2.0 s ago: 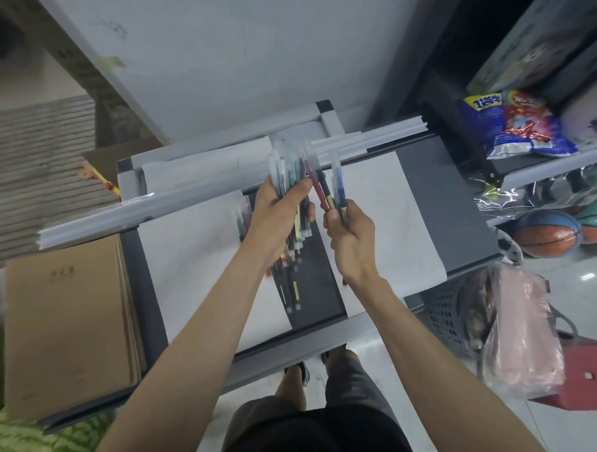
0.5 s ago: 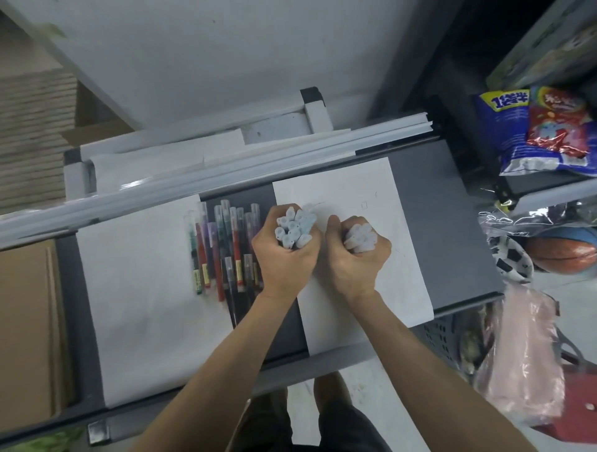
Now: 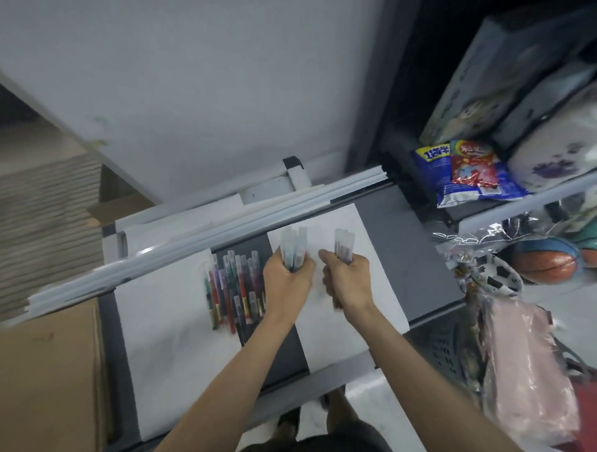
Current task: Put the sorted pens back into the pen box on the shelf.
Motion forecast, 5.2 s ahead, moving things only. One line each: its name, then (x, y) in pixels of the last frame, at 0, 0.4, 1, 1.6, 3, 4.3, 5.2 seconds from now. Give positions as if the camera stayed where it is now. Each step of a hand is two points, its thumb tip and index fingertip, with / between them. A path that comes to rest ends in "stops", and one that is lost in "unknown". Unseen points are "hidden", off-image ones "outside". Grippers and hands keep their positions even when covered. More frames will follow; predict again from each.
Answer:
large bunch of blue-capped pens: (293, 256) (341, 304) outside outside outside outside outside
small bunch of assorted pens: (342, 263) (414, 336) outside outside outside outside outside
left hand: (307, 264)/(306, 268) (365, 305)/(363, 306) outside outside outside outside outside
right hand: (323, 254)/(335, 269) (392, 304)/(400, 324) outside outside outside outside outside

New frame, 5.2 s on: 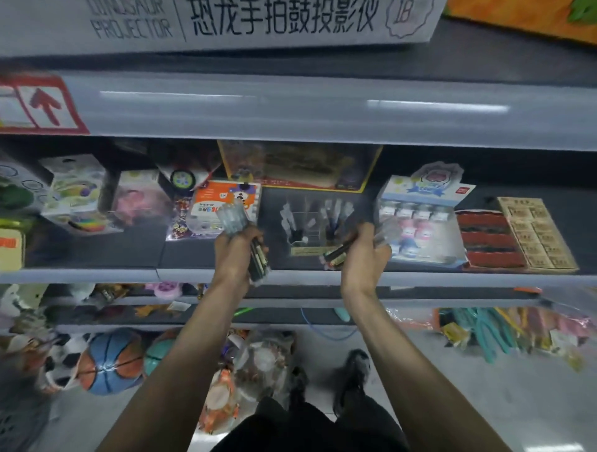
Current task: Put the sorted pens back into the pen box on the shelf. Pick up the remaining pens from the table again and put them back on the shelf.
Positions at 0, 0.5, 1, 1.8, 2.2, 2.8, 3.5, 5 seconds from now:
large bunch of blue-capped pens: (244, 242) (245, 225) (250, 196) (266, 176) (282, 178) (288, 176) (294, 187) (309, 215)
small bunch of assorted pens: (354, 246) (346, 230) (333, 228) (310, 233) (310, 233) (310, 233) (310, 233) hidden
left hand: (260, 234)/(256, 233) (260, 217)/(259, 221) (265, 185)/(261, 183) (276, 168)/(270, 165) (295, 174)/(292, 172) (303, 174)/(301, 177) (309, 202)/(308, 194) (288, 289)/(285, 276)
right hand: (361, 227)/(353, 235) (341, 215)/(334, 234) (318, 218)/(326, 230) (333, 219)/(326, 216) (333, 228)/(327, 224) (332, 228)/(325, 223) (331, 229)/(324, 224) (328, 264)/(325, 239)

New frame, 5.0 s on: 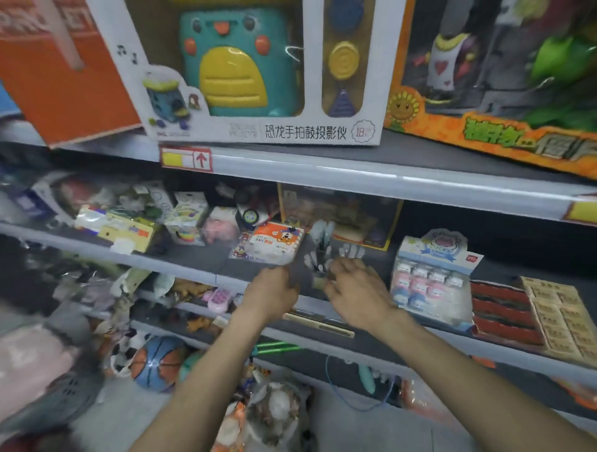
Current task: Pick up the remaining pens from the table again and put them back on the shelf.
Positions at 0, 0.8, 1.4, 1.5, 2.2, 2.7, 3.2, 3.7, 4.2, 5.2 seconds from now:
left hand: (295, 287)/(297, 283) outside outside outside outside outside outside outside outside outside
right hand: (327, 277)/(331, 264) outside outside outside outside outside outside outside outside outside

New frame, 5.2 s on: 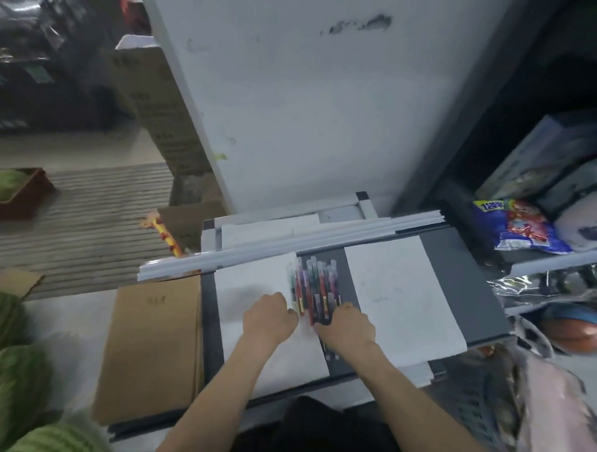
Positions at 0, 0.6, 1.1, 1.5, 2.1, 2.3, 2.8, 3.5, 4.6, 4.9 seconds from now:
bunch of red and purple pens: (301, 289) (303, 286) (305, 288) (299, 294) (298, 290) (296, 286) (301, 290) (294, 269) (303, 280) (300, 270)
bunch of dark clear-capped pens: (325, 291) (333, 290) (342, 289) (336, 290) (326, 277) (326, 277) (338, 275) (353, 260) (346, 271) (343, 262)
left hand: (286, 307)/(279, 312) (315, 288)/(289, 288) (316, 294)/(294, 284) (306, 296)/(291, 286) (305, 298)/(292, 291) (308, 315)/(300, 304) (293, 305)/(296, 301) (306, 265)/(307, 273) (315, 263)/(309, 288) (314, 260)/(309, 281)
right hand: (319, 321)/(340, 314) (335, 324)/(341, 324) (348, 317)/(356, 321) (353, 282)/(363, 288) (326, 287)/(335, 277) (330, 285)/(336, 278) (335, 276)/(341, 281) (333, 252)/(347, 269) (330, 262)/(345, 280) (327, 255)/(343, 269)

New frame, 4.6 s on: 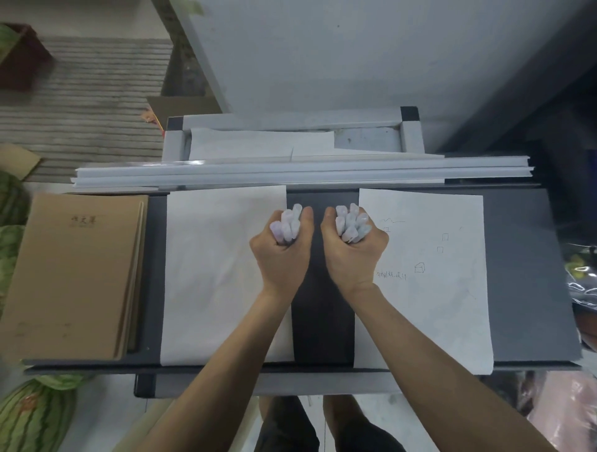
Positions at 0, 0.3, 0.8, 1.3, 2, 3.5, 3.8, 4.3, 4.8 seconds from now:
bunch of red and purple pens: (286, 230) (286, 215) (301, 254) outside hidden outside outside outside outside
bunch of dark clear-capped pens: (352, 228) (353, 214) (376, 288) outside hidden hidden hidden outside outside
left hand: (305, 211)/(289, 246) (306, 206)/(292, 235) (327, 251)/(312, 259) outside unknown
right hand: (329, 214)/(345, 244) (326, 201)/(345, 229) (350, 257)/(357, 280) outside unknown

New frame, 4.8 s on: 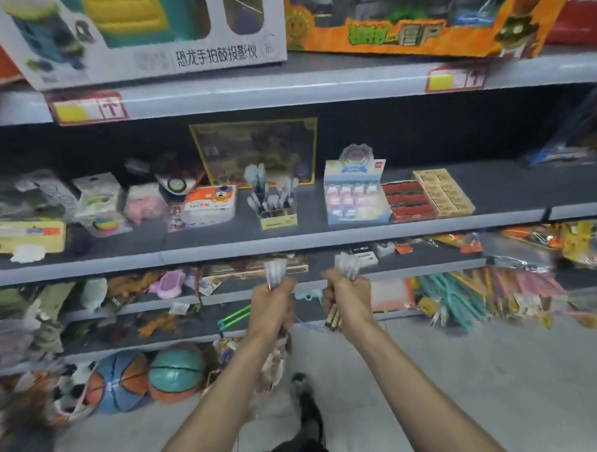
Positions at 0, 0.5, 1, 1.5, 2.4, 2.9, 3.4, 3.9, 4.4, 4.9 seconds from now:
bunch of red and purple pens: (277, 294) (243, 229) (234, 224) (239, 225) (252, 209) (262, 203) (282, 185) (289, 179) (286, 161) (280, 170)
bunch of dark clear-capped pens: (341, 289) (326, 200) (316, 165) (301, 157) (285, 167) (285, 167) (282, 150) (282, 150) (282, 150) hidden
left hand: (294, 283)/(285, 294) (249, 216)/(245, 221) (238, 210)/(236, 217) (242, 211)/(239, 219) (263, 198)/(256, 206) (273, 195)/(266, 199) (293, 199)/(291, 196) (296, 196)/(291, 201) (265, 187)/(262, 194) (266, 186)/(263, 194)
right hand: (324, 277)/(331, 284) (318, 192)/(327, 199) (312, 163)/(319, 165) (294, 150)/(294, 153) (275, 175)/(279, 173) (276, 175)/(283, 172) (270, 174)/(278, 185) (285, 169)/(293, 181) (301, 141)/(296, 147) (278, 159)/(290, 172)

